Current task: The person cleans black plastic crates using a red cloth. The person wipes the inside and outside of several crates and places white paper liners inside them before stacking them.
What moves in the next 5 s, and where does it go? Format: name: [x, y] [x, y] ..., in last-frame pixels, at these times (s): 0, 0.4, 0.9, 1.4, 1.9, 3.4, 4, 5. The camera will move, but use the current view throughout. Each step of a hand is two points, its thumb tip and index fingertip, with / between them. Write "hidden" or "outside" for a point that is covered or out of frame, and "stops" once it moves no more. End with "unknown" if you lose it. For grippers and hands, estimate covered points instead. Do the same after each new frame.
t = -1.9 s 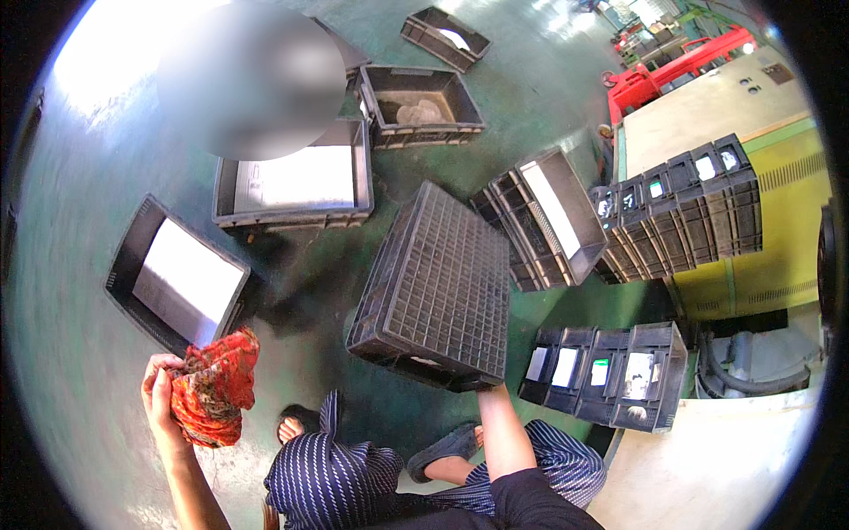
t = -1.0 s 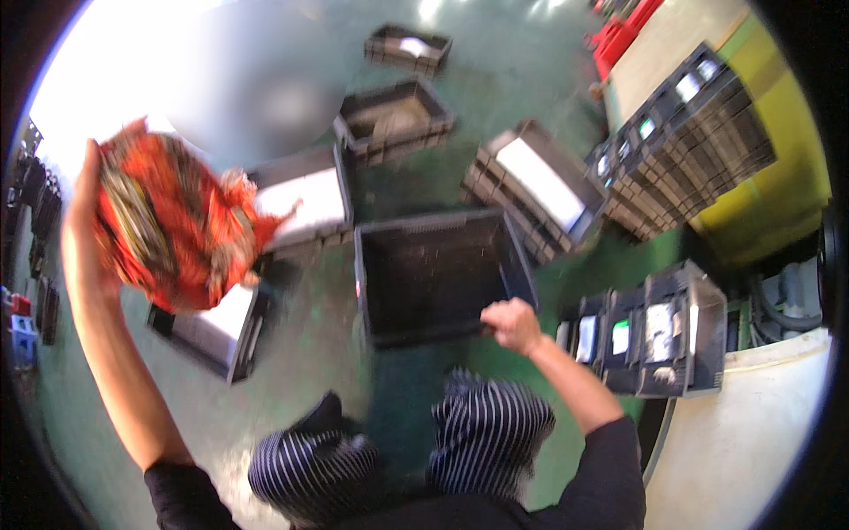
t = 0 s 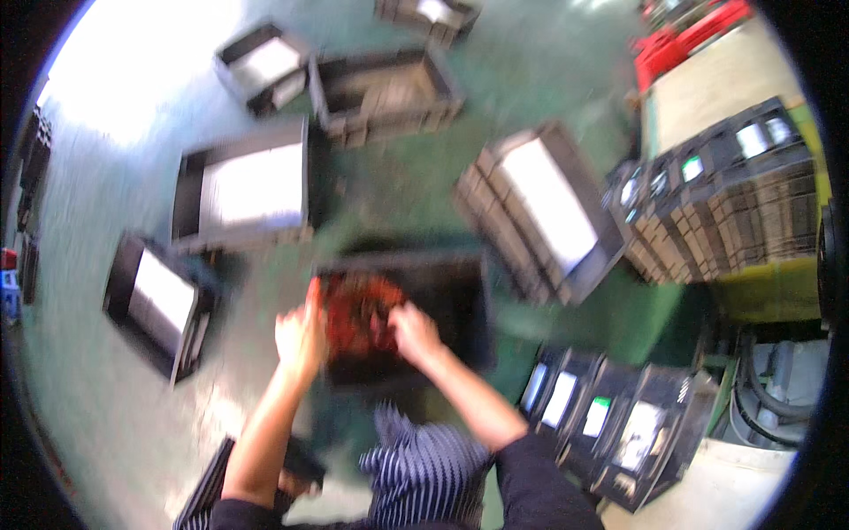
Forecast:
red patterned cloth: [358, 315] [416, 299] [404, 281] [371, 293] [447, 328] [326, 349] [333, 281] [394, 367]
left hand: [326, 316]/[312, 288] [335, 291]/[309, 270] [307, 293]/[293, 270] [315, 296]/[306, 271] [320, 293]/[309, 269] [308, 297]/[327, 286] [299, 295]/[327, 288] [335, 290]/[322, 285]
right hand: [395, 322]/[396, 313] [431, 303]/[453, 276] [405, 295]/[399, 267] [342, 321]/[334, 297] [445, 340]/[437, 331] [321, 356]/[320, 351] [323, 285]/[321, 265] [389, 390]/[389, 378]

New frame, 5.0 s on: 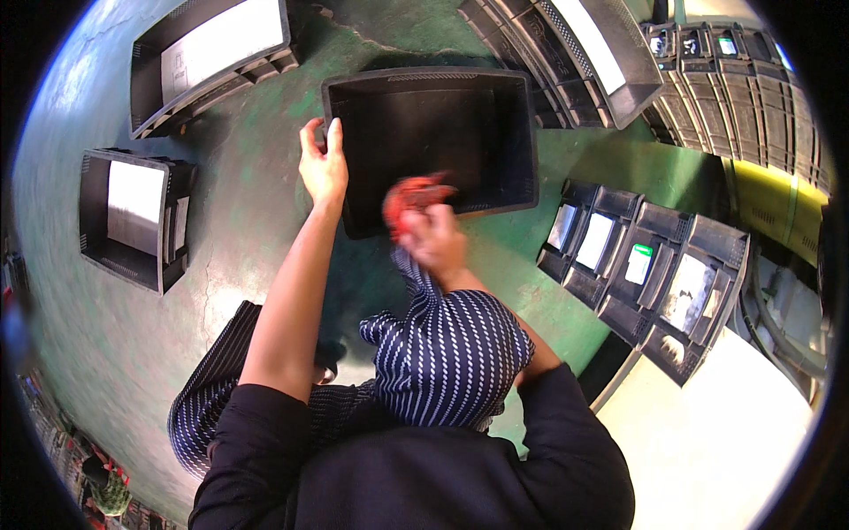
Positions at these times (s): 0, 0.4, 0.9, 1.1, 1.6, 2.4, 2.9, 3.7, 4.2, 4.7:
red patterned cloth: [414, 205] [318, 172] [146, 315] [136, 321] [106, 290] [82, 287] [122, 352] [164, 403] [167, 425] [175, 432]
black plastic crate: [431, 148] [428, 154] [428, 96] [413, 106] [425, 102] [419, 105] [425, 124] stops
white paper sheet: [589, 42] [589, 42] [589, 42] [589, 42] [589, 42] [589, 42] [573, 23] [623, 16] [432, 59] [417, 133]
left hand: [337, 123]/[320, 124] [305, 99]/[351, 104] [104, 256]/[116, 196] [75, 296]/[84, 244] [67, 262]/[67, 201] [50, 312]/[40, 202] [72, 331]/[91, 276] [118, 378]/[126, 359] [128, 418]/[118, 382] [147, 431]/[130, 390]
right hand: [409, 235]/[409, 219] [444, 199]/[442, 141] [553, 143]/[523, 152] [486, 161]/[462, 145] [492, 157]/[472, 136] [453, 201]/[469, 191] [596, 63]/[602, 54] [659, 46]/[652, 34] [520, 85]/[500, 84] [459, 105]/[448, 84]

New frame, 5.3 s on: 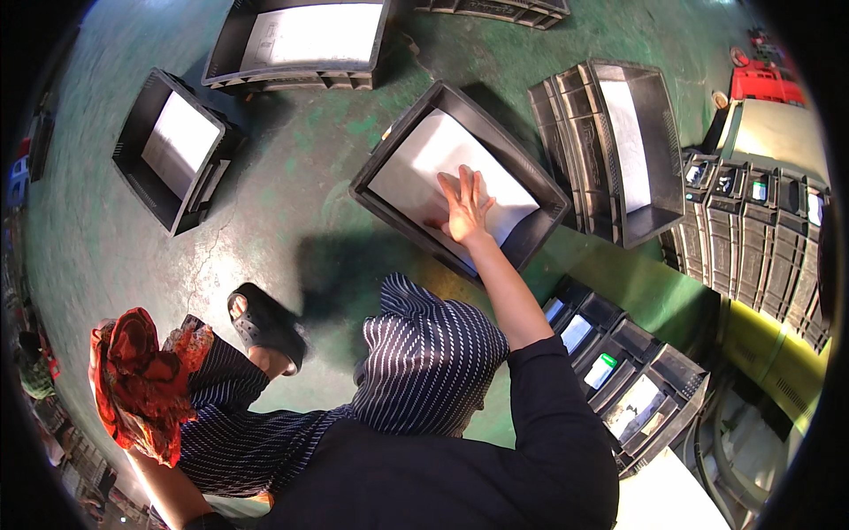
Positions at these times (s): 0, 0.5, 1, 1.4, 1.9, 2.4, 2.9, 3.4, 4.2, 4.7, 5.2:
red patterned cloth: [143, 384] [102, 318] [190, 312] [199, 336] [196, 361] [204, 358] [197, 357] [200, 357] [194, 353] [185, 326] [199, 315]
black plastic crate: [459, 183] [467, 186] [230, 158] [133, 159] [126, 256] [113, 217] [160, 161] [147, 145] [115, 114] stops
black plastic crate: [299, 40] [299, 40] [299, 40] [299, 40] [299, 40] [299, 40] [299, 40] [299, 40] [293, 30] [339, 208] [336, 202]
white paper sheet: [446, 183] [462, 184] [268, 143] [177, 139] [155, 238] [135, 189] [189, 142] [172, 136] [119, 108] stops
white paper sheet: [313, 36] [313, 36] [313, 36] [313, 36] [313, 36] [313, 36] [313, 36] [313, 36] [291, 34] [323, 205] [318, 205]
left hand: [118, 372]/[105, 330] [78, 306]/[94, 282] [176, 286]/[193, 270] [182, 314]/[201, 298] [174, 343]/[194, 325] [183, 342]/[195, 324] [175, 336]/[191, 321] [180, 336]/[197, 322] [179, 329]/[197, 319] [175, 298]/[196, 289] [185, 303]/[208, 291]
right hand: [432, 227]/[445, 178] [519, 245]/[522, 245] [348, 190]/[352, 192] [187, 189]/[207, 178] [154, 243]/[166, 240] [140, 203]/[157, 188] [218, 167]/[232, 165] [197, 161]/[219, 158] [277, 93]/[300, 56] [336, 260]/[337, 192] [337, 236]/[355, 186]

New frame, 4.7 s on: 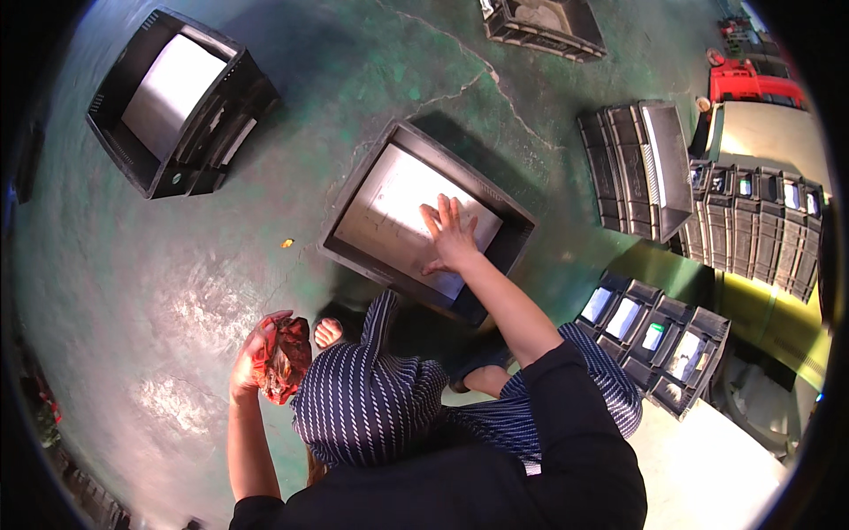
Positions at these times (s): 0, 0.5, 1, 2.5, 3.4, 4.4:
red patterned cloth: [283, 358] [308, 343] [313, 341] [309, 280] [293, 324] [310, 323]
black plastic crate: [428, 221] [419, 216] [419, 216] [419, 216] [474, 173] [528, 182]
white paper sheet: [414, 219] [405, 218] [404, 223] [668, 183] [663, 176] [663, 176]
left hand: [268, 327]/[289, 314] [293, 330]/[311, 314] [296, 333]/[316, 317] [303, 254]/[318, 242] [257, 274]/[276, 224] [299, 275]/[295, 227]
right hand: [429, 271]/[428, 206] [426, 248]/[447, 200] [427, 244]/[455, 199] [665, 191]/[681, 178] [547, 209]/[543, 205] [593, 230]/[576, 211]

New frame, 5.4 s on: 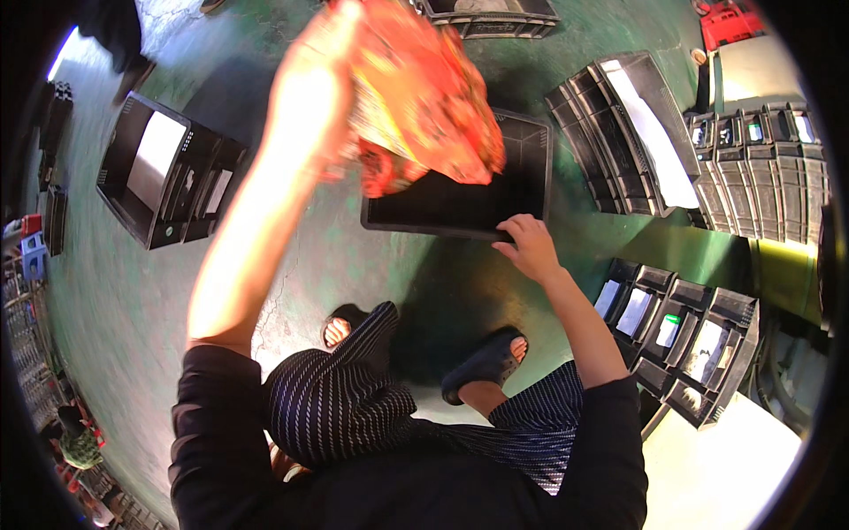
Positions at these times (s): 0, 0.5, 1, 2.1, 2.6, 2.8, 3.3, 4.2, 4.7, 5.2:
red patterned cloth: [418, 99] [430, 159] [444, 155] [510, 181] [463, 145] [515, 179] [436, 164] [413, 128] [483, 167] [528, 290]
black plastic crate: [462, 179] [461, 172] [475, 171] [464, 175] [466, 176] [475, 181] [475, 174] [478, 188] [475, 203] [483, 202]
left hand: [364, 8]/[391, 7] [394, 143]/[375, 113] [388, 144]/[379, 120] [391, 144]/[383, 121] [389, 142]/[381, 120] [400, 145]/[394, 122] [400, 140]/[393, 118] [417, 152]/[403, 148] [424, 157]/[397, 145] [424, 151]/[393, 150]
right hand: [502, 243]/[505, 228] [403, 180]/[411, 150] [410, 160]/[424, 140] [510, 187]/[520, 179] [480, 152]/[480, 143] [522, 201]/[521, 191] [431, 159]/[427, 151] [413, 101]/[422, 92] [519, 146]/[528, 145] [553, 296]/[563, 290]

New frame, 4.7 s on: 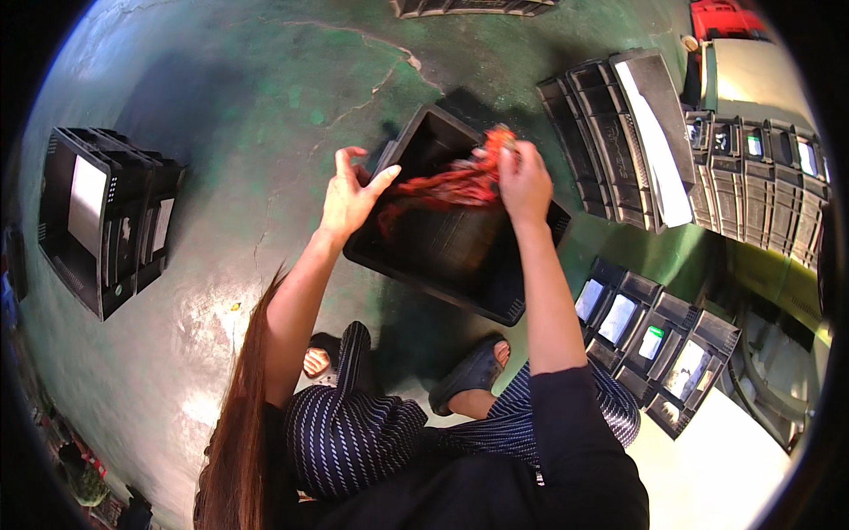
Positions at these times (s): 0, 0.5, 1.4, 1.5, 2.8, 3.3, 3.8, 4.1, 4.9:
red patterned cloth: [467, 176] [512, 300] [513, 162] [507, 159] [369, 373] [393, 347] [358, 425] [349, 448] [159, 436]
black plastic crate: [458, 216] [466, 214] [459, 212] [459, 212] [459, 212] [459, 212] [459, 212] [459, 212] [456, 197]
white printed paper sheet: hidden hidden hidden hidden [724, 171] [536, 241] [490, 240] [476, 227] [452, 208]
left hand: [399, 170]/[364, 153] [399, 162]/[360, 159] [526, 100]/[549, 103] [541, 100]/[563, 104] [398, 351]/[403, 334] [416, 326]/[427, 317] [377, 405]/[398, 364] [363, 435]/[374, 372] [99, 431]/[115, 394]
right hand: [511, 153]/[520, 150] [540, 307]/[549, 299] [607, 185]/[611, 141] [631, 188]/[635, 149] [748, 191]/[743, 185] [630, 244]/[628, 235] [556, 243]/[563, 235] [485, 253]/[491, 218] [544, 213]/[583, 190]

